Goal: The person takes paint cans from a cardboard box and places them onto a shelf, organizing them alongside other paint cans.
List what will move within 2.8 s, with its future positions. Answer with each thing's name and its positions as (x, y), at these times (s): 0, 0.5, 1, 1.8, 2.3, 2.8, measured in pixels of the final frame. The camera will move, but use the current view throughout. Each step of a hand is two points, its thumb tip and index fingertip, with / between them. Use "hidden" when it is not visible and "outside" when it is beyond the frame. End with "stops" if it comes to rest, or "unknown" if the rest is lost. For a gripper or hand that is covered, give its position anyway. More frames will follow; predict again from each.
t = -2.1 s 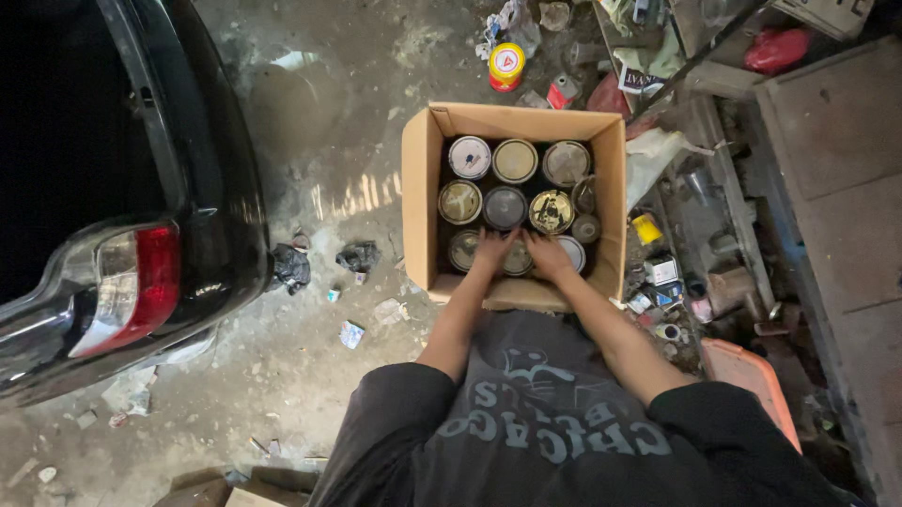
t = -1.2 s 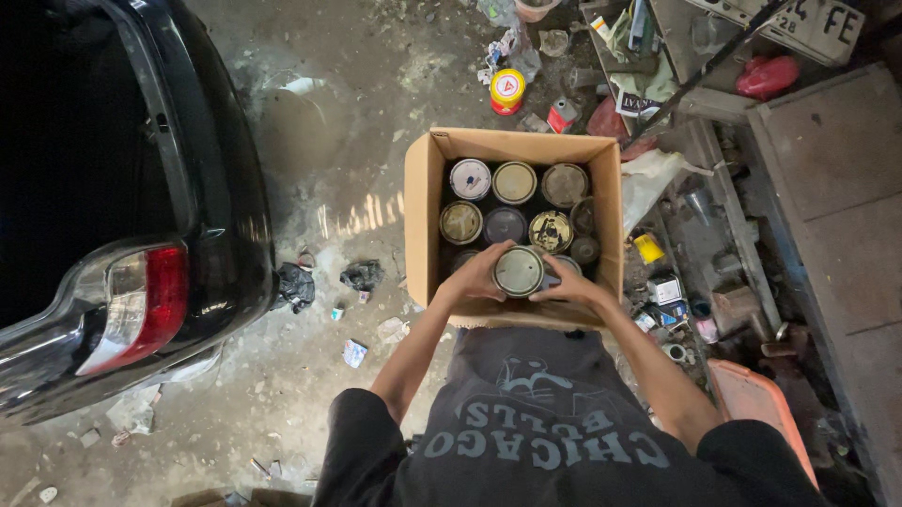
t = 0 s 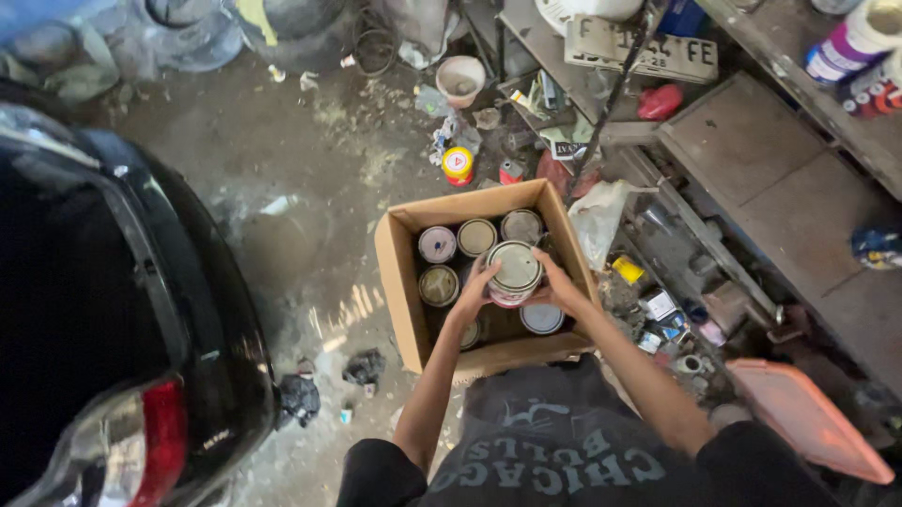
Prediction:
white and red AXT paint can: (513, 275) (628, 232) (877, 211) outside outside outside
left hand: (496, 263)/(489, 253) (611, 226)/(603, 203) (854, 180)/(836, 172) outside outside unknown
right hand: (538, 250)/(522, 262) (683, 215)/(637, 229) outside outside outside outside

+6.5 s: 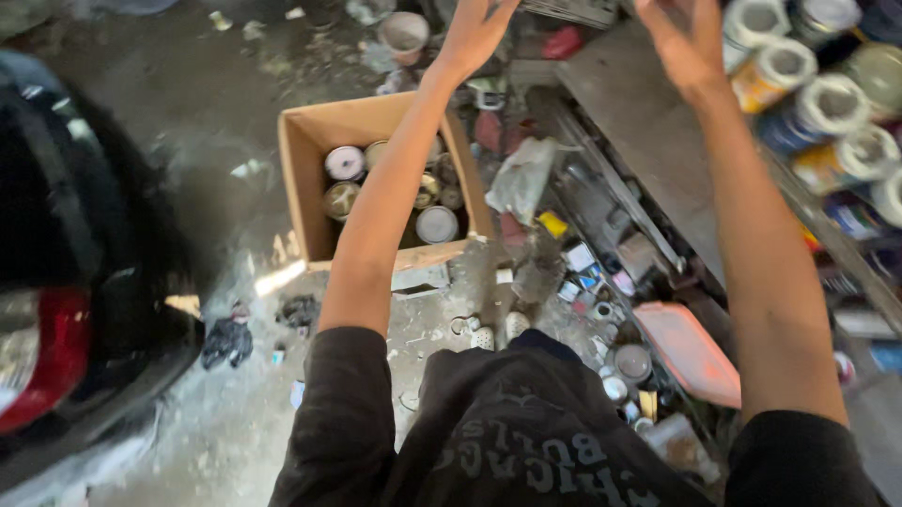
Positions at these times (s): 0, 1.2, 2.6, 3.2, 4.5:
dark green paint can with grey lid: hidden (333, 211) (328, 167) (309, 124) outside
left hand: outside/(476, 6) (350, 225)/(317, 195) (309, 150)/(334, 158) (280, 109)/(310, 112) outside
right hand: (644, 5)/outside (333, 192)/(352, 177) (321, 182)/(339, 141) (285, 141)/(309, 98) outside

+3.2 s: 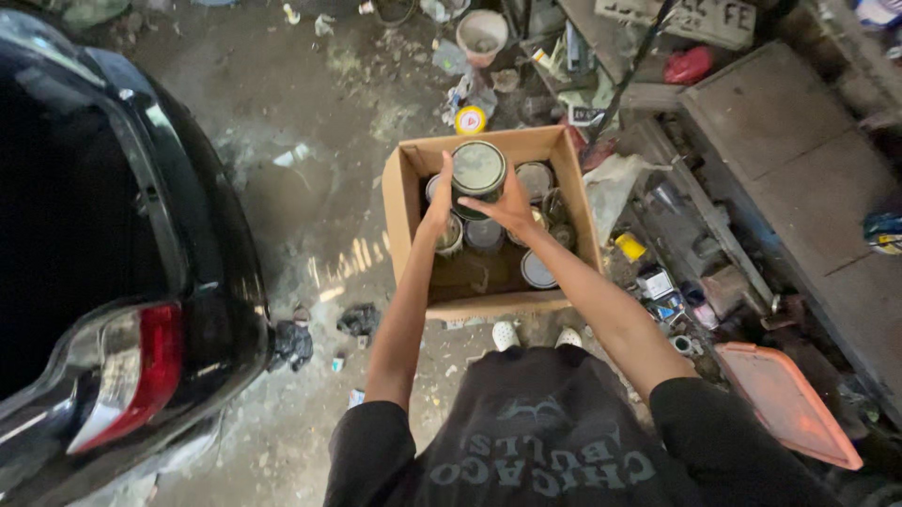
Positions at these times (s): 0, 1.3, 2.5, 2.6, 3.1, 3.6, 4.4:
dark green paint can with grey lid: (478, 179) outside outside outside outside outside outside
left hand: (445, 160)/(462, 158) outside outside outside outside outside outside
right hand: (463, 204)/(489, 154) outside outside outside outside outside outside

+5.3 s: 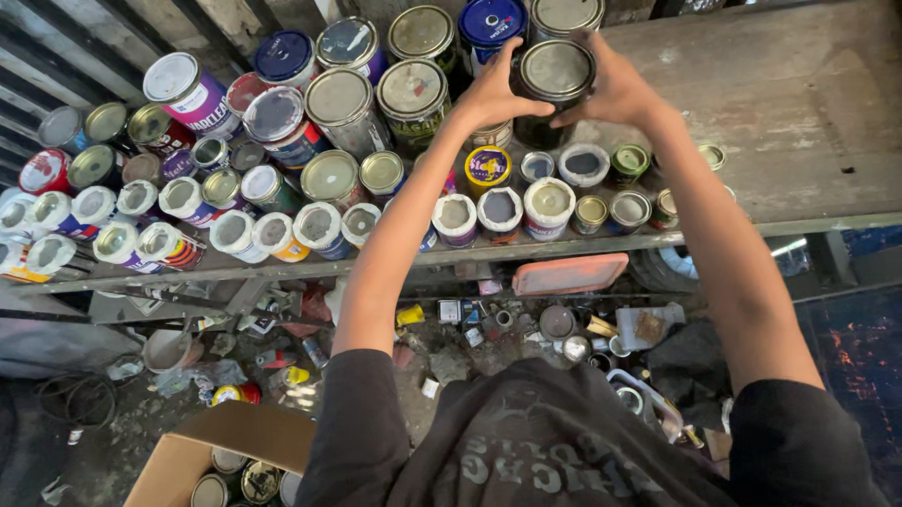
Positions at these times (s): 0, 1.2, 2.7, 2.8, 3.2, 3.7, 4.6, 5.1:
left hand: (545, 112)/(516, 39) (574, 113)/(529, 32) (527, 115)/(504, 48) (521, 114)/(500, 55) (423, 202)/(388, 162) (225, 466)/(180, 456) outside outside
right hand: (558, 126)/(578, 29) (563, 125)/(571, 43) (619, 64)/(616, 23) (614, 58)/(614, 36) (539, 132)/(549, 110) unknown

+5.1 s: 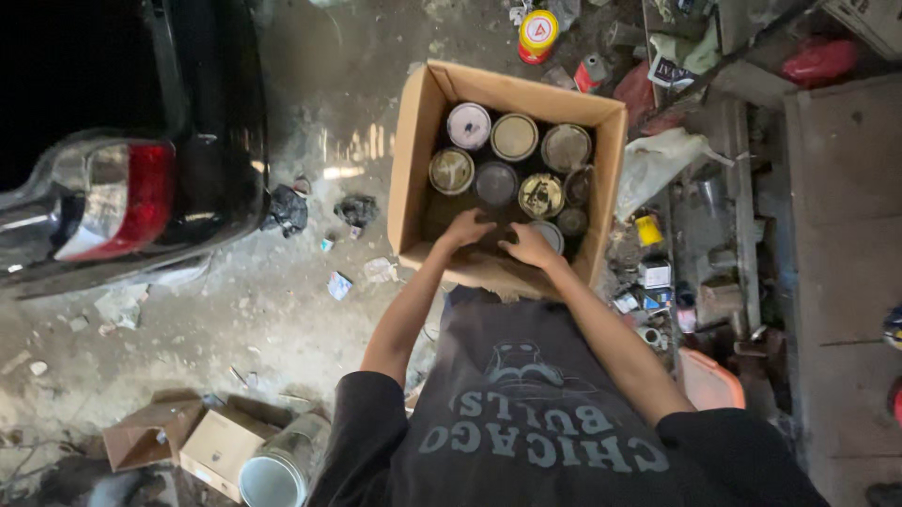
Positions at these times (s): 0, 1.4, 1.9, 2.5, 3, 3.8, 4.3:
black and white paint can with white lid: (544, 239) (544, 232) (521, 230) (515, 227) (520, 230) (541, 196) (552, 183)
left hand: (501, 224)/(488, 209) (547, 222)/(541, 208) (531, 238)/(506, 207) (529, 256)/(504, 199) (520, 257)/(510, 201) (518, 232)/(517, 161) (544, 215)/(538, 151)
right hand: (498, 243)/(508, 226) (550, 204)/(548, 211) (515, 216)/(541, 216) (511, 227)/(535, 220) (539, 243)/(546, 210) (527, 221)/(562, 172) (533, 216)/(582, 159)

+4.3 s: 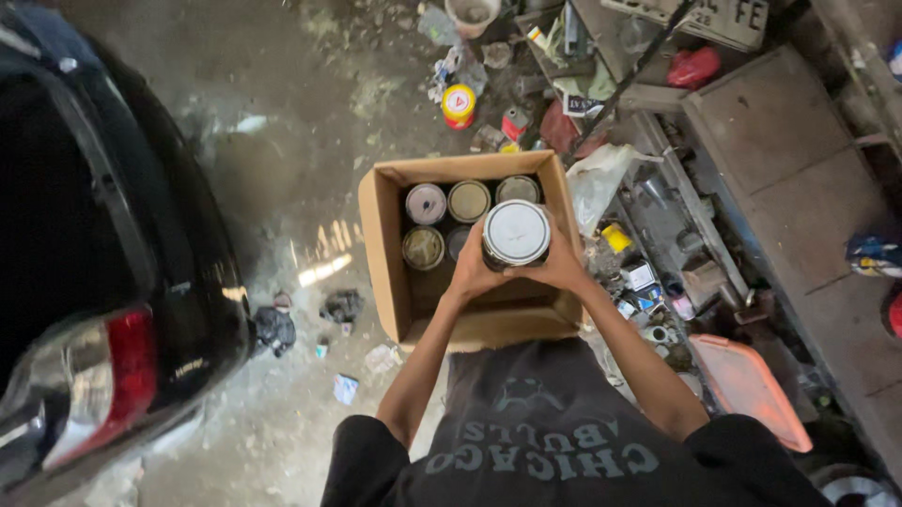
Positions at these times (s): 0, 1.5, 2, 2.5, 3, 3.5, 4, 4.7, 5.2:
black and white paint can with white lid: (514, 237) outside outside outside outside outside outside outside outside
left hand: (518, 268)/(491, 213) outside outside outside outside outside outside outside outside
right hand: (509, 272)/(532, 207) outside outside outside outside outside outside outside outside

